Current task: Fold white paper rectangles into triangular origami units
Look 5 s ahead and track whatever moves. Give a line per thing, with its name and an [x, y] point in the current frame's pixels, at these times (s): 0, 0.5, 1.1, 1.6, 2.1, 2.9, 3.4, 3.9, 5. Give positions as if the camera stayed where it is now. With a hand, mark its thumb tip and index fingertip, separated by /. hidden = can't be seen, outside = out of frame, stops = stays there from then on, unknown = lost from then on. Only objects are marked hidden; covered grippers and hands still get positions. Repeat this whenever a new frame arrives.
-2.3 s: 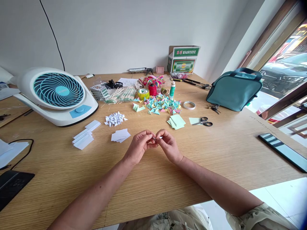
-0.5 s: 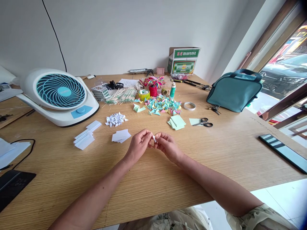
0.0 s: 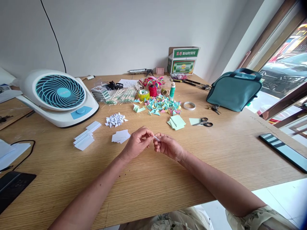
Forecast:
small folded white paper: [156, 139] [155, 137] [157, 138] [154, 144] [154, 145] [154, 146] [153, 145] [153, 145] [153, 142]
left hand: [153, 137]/[154, 138] [154, 136]/[154, 139] [157, 137]/[156, 140] [155, 142]/[154, 146] [156, 143]/[155, 147] [155, 143]/[154, 147] stops

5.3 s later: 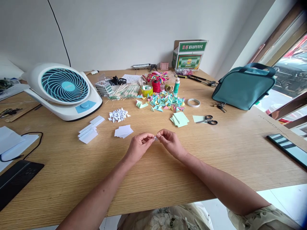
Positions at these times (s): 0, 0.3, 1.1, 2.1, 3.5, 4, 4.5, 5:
left hand: [154, 139]/[155, 140] [154, 139]/[155, 140] [156, 138]/[153, 144] [153, 136]/[153, 140] [152, 139]/[152, 142] [153, 138]/[152, 141] [153, 139]/[154, 137] [155, 144]/[158, 134]

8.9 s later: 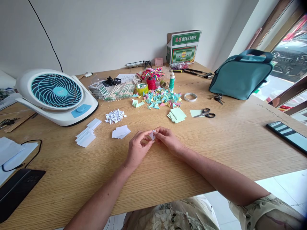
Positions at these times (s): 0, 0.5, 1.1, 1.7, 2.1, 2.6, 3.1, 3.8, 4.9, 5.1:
left hand: [152, 140]/[153, 132] [151, 140]/[153, 132] [147, 139]/[151, 133] [147, 139]/[152, 132] [148, 139]/[154, 132] [148, 139]/[153, 133] [148, 139]/[151, 135] [149, 139]/[150, 139] [151, 140]/[156, 138] [151, 140]/[156, 138]

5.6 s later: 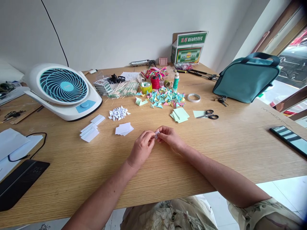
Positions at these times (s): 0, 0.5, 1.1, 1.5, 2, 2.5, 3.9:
left hand: [153, 138]/[157, 137] [155, 139]/[159, 131] [157, 140]/[161, 131] [158, 141]/[162, 132] [158, 141]/[161, 133] [156, 139]/[159, 130] [155, 137]/[156, 130]

